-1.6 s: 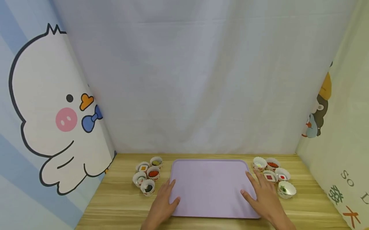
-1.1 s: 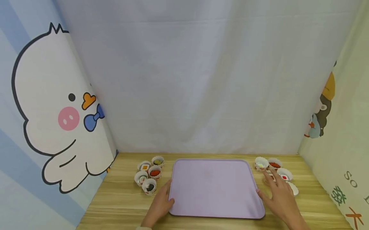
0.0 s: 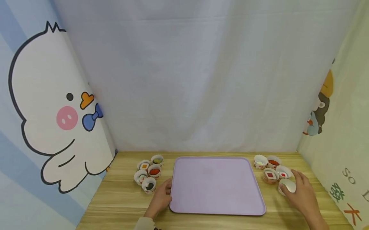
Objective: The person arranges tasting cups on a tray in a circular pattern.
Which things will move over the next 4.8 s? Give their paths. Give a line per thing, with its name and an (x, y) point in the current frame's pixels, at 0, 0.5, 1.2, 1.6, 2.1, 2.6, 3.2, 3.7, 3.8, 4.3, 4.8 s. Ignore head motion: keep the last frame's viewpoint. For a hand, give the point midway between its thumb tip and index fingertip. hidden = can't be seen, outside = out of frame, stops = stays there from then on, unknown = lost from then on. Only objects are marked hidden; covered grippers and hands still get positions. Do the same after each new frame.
white cup with green garnish: (287, 187) (287, 187) (287, 187) (287, 187) (288, 186) (282, 179) (265, 168) (247, 162) (245, 161) (232, 158) (221, 160)
right hand: (278, 173) (279, 175) (278, 178) (277, 179) (277, 179) (271, 172) (254, 163) (240, 158) (237, 157) (227, 155) (216, 156)

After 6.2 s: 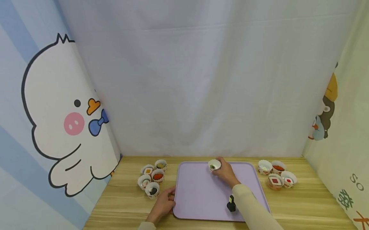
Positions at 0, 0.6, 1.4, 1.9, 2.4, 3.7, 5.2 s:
right hand: (211, 162) (215, 159) (232, 161) (247, 164) (259, 166) (281, 174) (280, 174)

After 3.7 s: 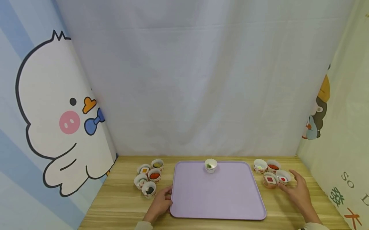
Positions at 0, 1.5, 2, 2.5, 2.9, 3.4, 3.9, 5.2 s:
white cup with small red sauce packet: (283, 177) (283, 177) (289, 177) (291, 173) (285, 168) (270, 165) (255, 165) (230, 167)
right hand: (276, 173) (275, 172) (280, 172) (281, 168) (275, 164) (261, 161) (247, 161) (224, 163)

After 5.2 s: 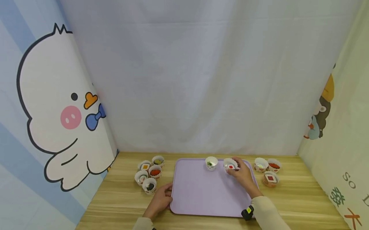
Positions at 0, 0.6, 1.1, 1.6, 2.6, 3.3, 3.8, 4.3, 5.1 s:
right hand: (225, 161) (221, 164) (220, 164) (220, 164) (228, 159) (238, 158) (247, 159) (259, 160) (270, 167)

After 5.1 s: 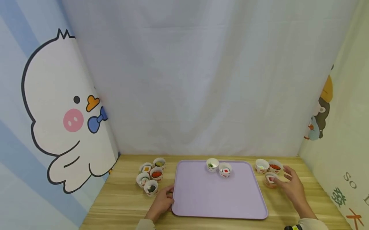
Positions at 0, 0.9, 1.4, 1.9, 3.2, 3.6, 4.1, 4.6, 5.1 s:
patterned cup with dark red square packet: (272, 180) (273, 180) (273, 179) (273, 179) (265, 171) (257, 169) (246, 172) (240, 174) (236, 178)
right hand: (271, 168) (265, 172) (263, 173) (263, 174) (256, 166) (249, 164) (238, 166) (233, 169) (230, 173)

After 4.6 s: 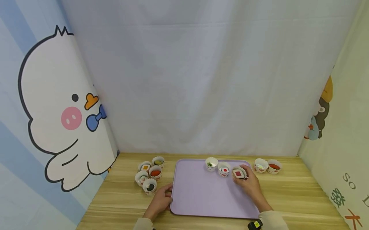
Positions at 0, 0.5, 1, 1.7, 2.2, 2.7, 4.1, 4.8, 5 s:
patterned cup with dark red square packet: (239, 174) (235, 177) stops
right hand: (232, 169) (229, 172) (227, 172) (227, 172) (230, 166) (238, 160) (269, 152) (268, 161) (267, 161)

